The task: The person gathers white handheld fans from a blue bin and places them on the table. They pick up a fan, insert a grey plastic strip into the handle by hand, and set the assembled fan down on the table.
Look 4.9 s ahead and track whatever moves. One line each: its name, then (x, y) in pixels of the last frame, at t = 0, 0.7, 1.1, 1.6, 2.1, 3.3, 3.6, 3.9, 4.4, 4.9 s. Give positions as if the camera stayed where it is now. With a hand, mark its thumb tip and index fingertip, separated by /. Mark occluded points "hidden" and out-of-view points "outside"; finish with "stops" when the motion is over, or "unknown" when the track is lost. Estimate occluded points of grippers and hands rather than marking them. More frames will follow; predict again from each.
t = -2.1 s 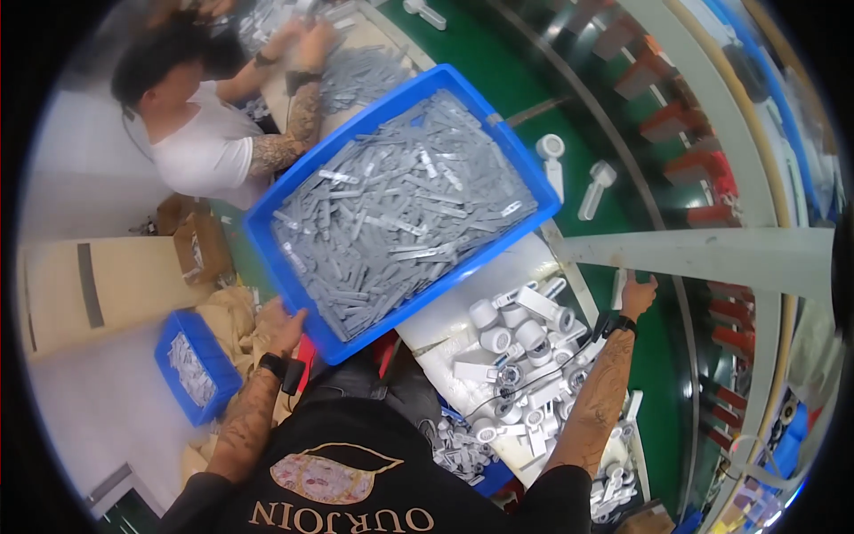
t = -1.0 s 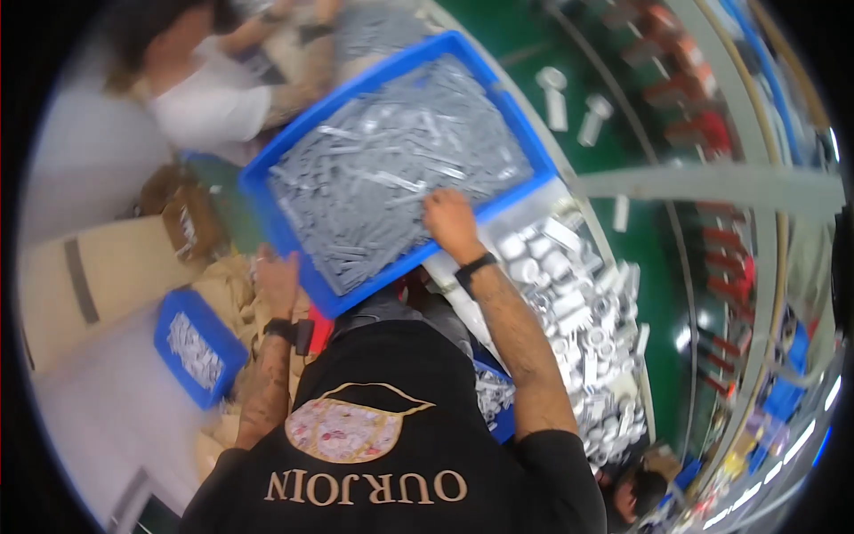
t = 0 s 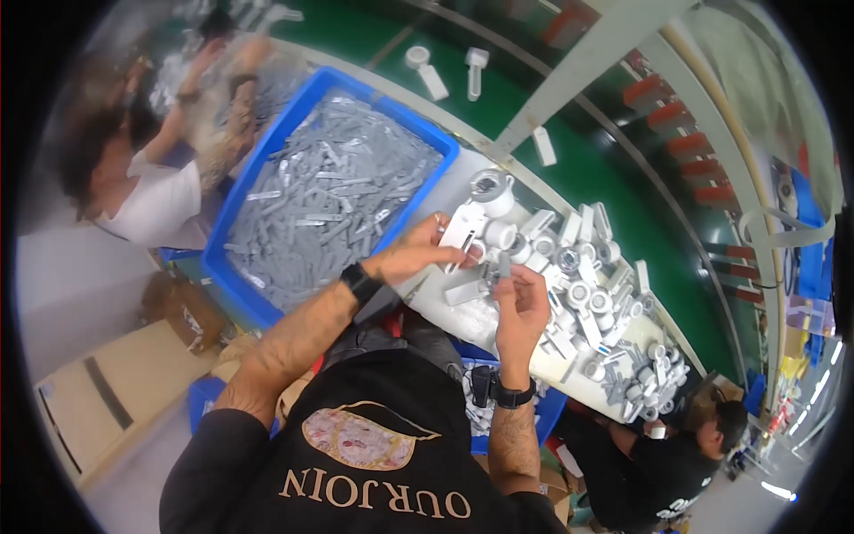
white handheld fan: (475, 214) (321, 257) (316, 268) (299, 286) (260, 289) (285, 247) (296, 253) (302, 249) (374, 266) (434, 255)
grey plastic strip: (504, 267) (376, 269) (370, 272) (354, 289) (333, 311) (340, 266) (347, 272) (352, 271) (405, 303) (436, 312)
left hand: (463, 249)/(463, 228) (353, 266)/(359, 232) (368, 277)/(370, 248) (355, 295)/(353, 266) (323, 313)/(314, 276) (330, 274)/(323, 241) (346, 279)/(334, 243) (353, 281)/(337, 241) (399, 307)/(395, 261) (431, 298)/(433, 258)
right hand: (504, 282)/(510, 273) (386, 291)/(383, 256) (385, 292)/(373, 266) (367, 299)/(356, 281) (305, 293)/(303, 269) (357, 289)/(337, 262) (365, 291)/(343, 268) (370, 291)/(355, 268) (399, 293)/(393, 258) (430, 282)/(428, 262)

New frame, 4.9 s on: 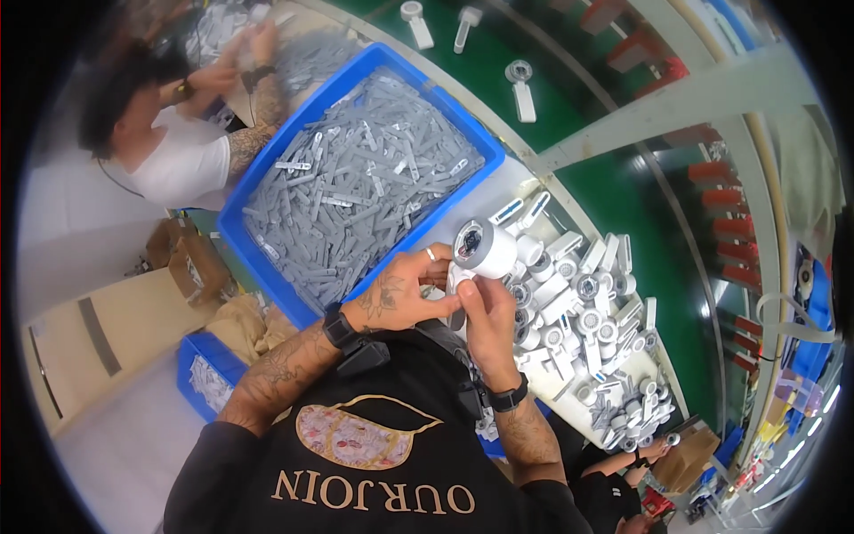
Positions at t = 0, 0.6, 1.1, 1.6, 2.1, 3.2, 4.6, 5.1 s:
white handheld fan: (475, 264) (493, 251) (610, 199) (529, 121) stops
white handheld fan: (504, 214) (504, 214) (490, 225) (436, 250) (305, 249) (316, 233) (264, 255) (292, 237)
grey plastic strip: hidden hidden hidden hidden (422, 158) (349, 255) hidden hidden
grey plastic strip: hidden hidden hidden hidden hidden hidden (400, 137) (332, 258)
left hand: (455, 302)/(464, 262) (463, 299)/(473, 248) (482, 255)/(468, 223) (420, 269)/(413, 229) (309, 256)/(319, 243) (343, 260)/(347, 234) (271, 266)/(294, 255) (324, 260)/(323, 227)
right hand: (457, 286)/(457, 265) (457, 290)/(474, 252) (594, 208)/(604, 215) (479, 258)/(481, 222) (416, 163)/(421, 159) (362, 267)/(349, 246) (396, 142)/(407, 138) (348, 260)/(345, 236)

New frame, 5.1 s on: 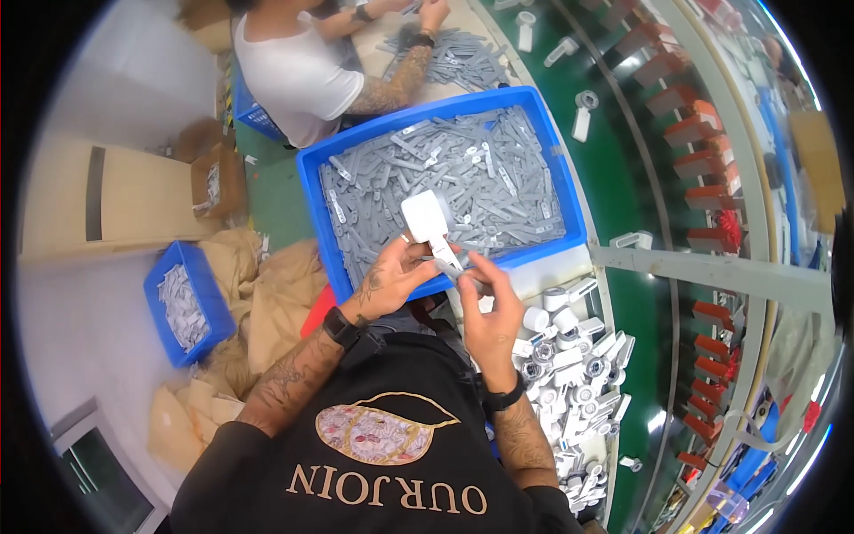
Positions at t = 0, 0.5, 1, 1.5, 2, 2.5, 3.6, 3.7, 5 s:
white handheld fan: (434, 232) (468, 263) (496, 301) (620, 312) (640, 289) stops
white handheld fan: (571, 292) (571, 292) (571, 292) (571, 292) (552, 299) (457, 264) (474, 244) (475, 242) (369, 234)
grey plastic strip: (451, 268) (473, 285) (491, 325) (598, 332) hidden hidden hidden hidden hidden
grey plastic strip: hidden hidden hidden hidden hidden (544, 192) (478, 284) (478, 282) hidden
left hand: (436, 264)/(442, 232) (462, 287)/(463, 254) (476, 324)/(487, 292) (551, 315)/(560, 295) (567, 288)/(570, 285) (445, 285)/(442, 267) (463, 283)/(468, 242) (462, 283)/(466, 242) (379, 249)/(373, 225)
right hand: (466, 278)/(474, 256) (481, 305)/(484, 284) (487, 315)/(503, 288) (614, 310)/(606, 308) (640, 304)/(644, 305) (539, 201)/(537, 196) (476, 304)/(485, 282) (476, 303)/(485, 280) (457, 176)/(461, 185)

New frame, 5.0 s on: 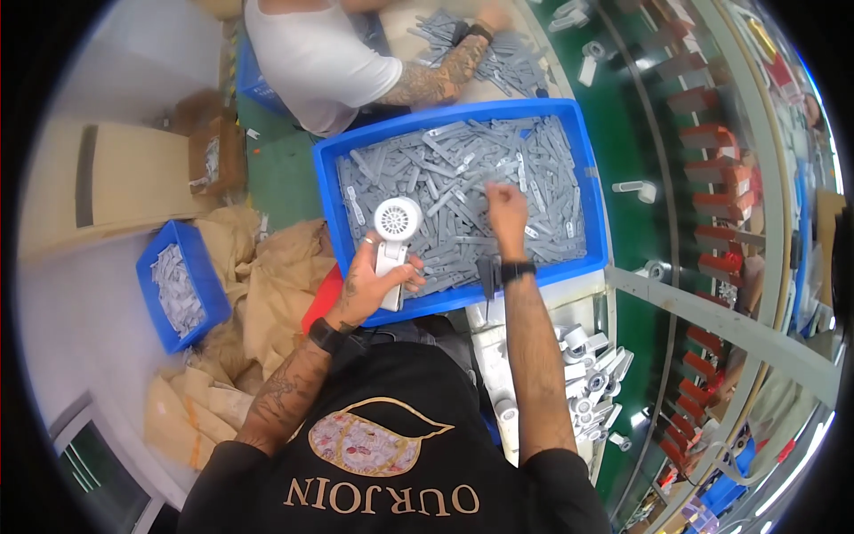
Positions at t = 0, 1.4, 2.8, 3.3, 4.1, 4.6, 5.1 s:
white handheld fan: (394, 243) (466, 274) (507, 311) (514, 312) (582, 352) (645, 310) (642, 255)
grey plastic strip: (491, 186) (481, 310) (509, 323) (514, 324) (545, 367) (625, 311) hidden
left hand: (408, 264)/(400, 235) (477, 284)/(464, 252) (495, 322)/(501, 293) (501, 325)/(507, 289) (549, 367)/(556, 331) (519, 359)/(523, 345) (504, 381)/(516, 342)
right hand: (487, 184)/(487, 191) (484, 323)/(487, 313) (508, 338)/(518, 318) (509, 333)/(524, 314) (556, 353)/(559, 327) (640, 296)/(636, 294) (655, 328)/(651, 326)

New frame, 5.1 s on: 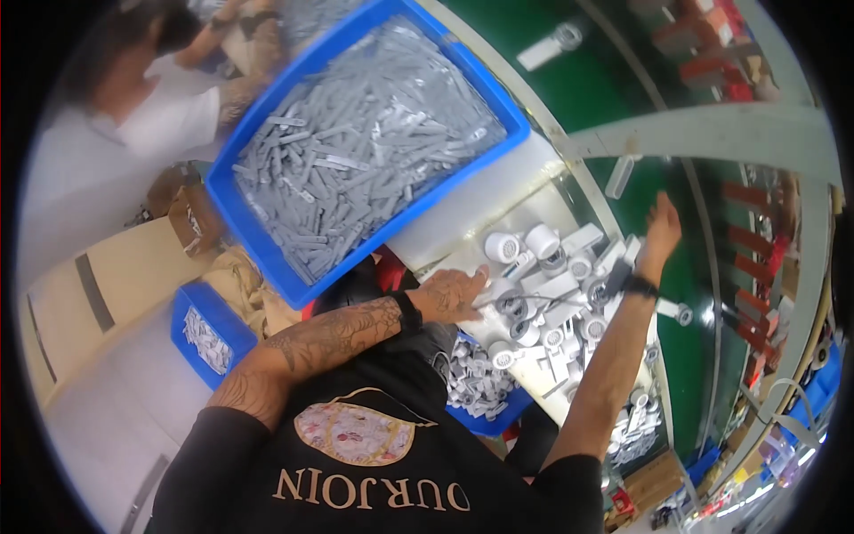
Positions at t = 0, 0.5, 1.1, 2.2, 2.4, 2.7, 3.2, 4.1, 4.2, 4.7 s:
white handheld fan: (488, 294) (314, 234) (299, 214) (284, 258) (250, 256) (230, 271) (246, 234) (309, 219) (306, 250) (484, 229)
grey plastic strip: hidden (422, 137) (314, 254) (321, 297) hidden hidden hidden hidden hidden hidden
grey plastic strip: hidden hidden hidden hidden hidden (373, 80) (358, 138) (355, 262) (361, 277) (481, 265)
left hand: (476, 323)/(477, 272) (324, 263)/(336, 240) (296, 238)/(318, 202) (310, 291)/(315, 256) (277, 268)/(273, 242) (247, 272)/(258, 260) (261, 251)/(269, 221) (342, 250)/(349, 211) (336, 259)/(343, 227) (469, 246)/(479, 215)
right hand: (662, 194)/(658, 195) (424, 150)/(422, 144) (323, 270)/(314, 238) (297, 260)/(295, 233) (348, 125)/(356, 120) (376, 80)/(374, 75) (372, 163)/(371, 150) (368, 286)/(350, 257) (342, 284)/(352, 237) (465, 280)/(492, 245)

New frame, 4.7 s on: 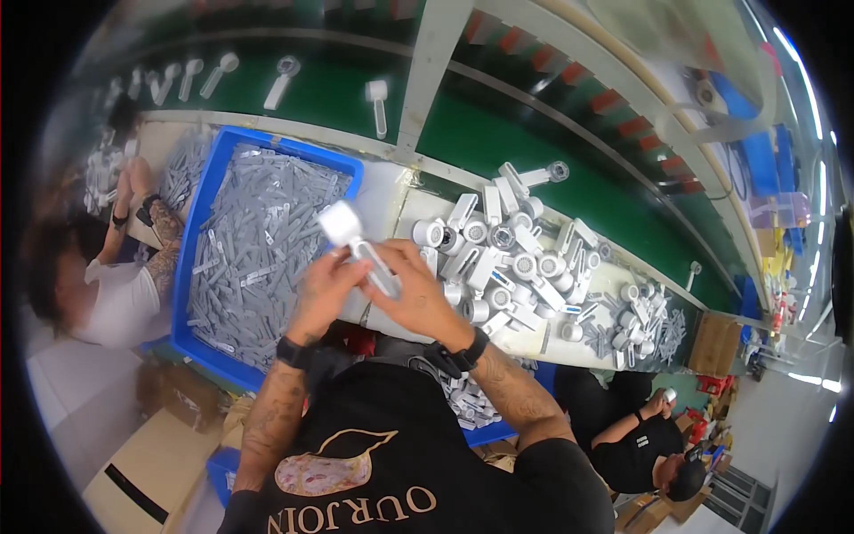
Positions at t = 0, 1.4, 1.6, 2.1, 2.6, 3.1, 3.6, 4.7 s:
white handheld fan: (355, 243) (457, 125) stops
white handheld fan: hidden (495, 195) (355, 276) (252, 350) (252, 330) (275, 346) (245, 373) (240, 334)
grey plastic strip: hidden hidden hidden (323, 213) (272, 350) (311, 370) hidden hidden
grey plastic strip: hidden hidden hidden hidden hidden hidden (277, 258) (262, 322)
left hand: (363, 264)/(360, 241) (342, 319)/(342, 310) (325, 313)/(343, 310) (273, 370)/(264, 340) (278, 356)/(265, 323) (298, 368)/(295, 344) (253, 378)/(244, 363) (253, 352)/(249, 332)
right hand: (367, 285)/(371, 251) (511, 199)/(497, 185) (365, 298)/(347, 293) (326, 222)/(326, 219) (288, 356)/(266, 340) (283, 363)/(269, 338) (277, 264)/(279, 262) (271, 324)/(254, 310)

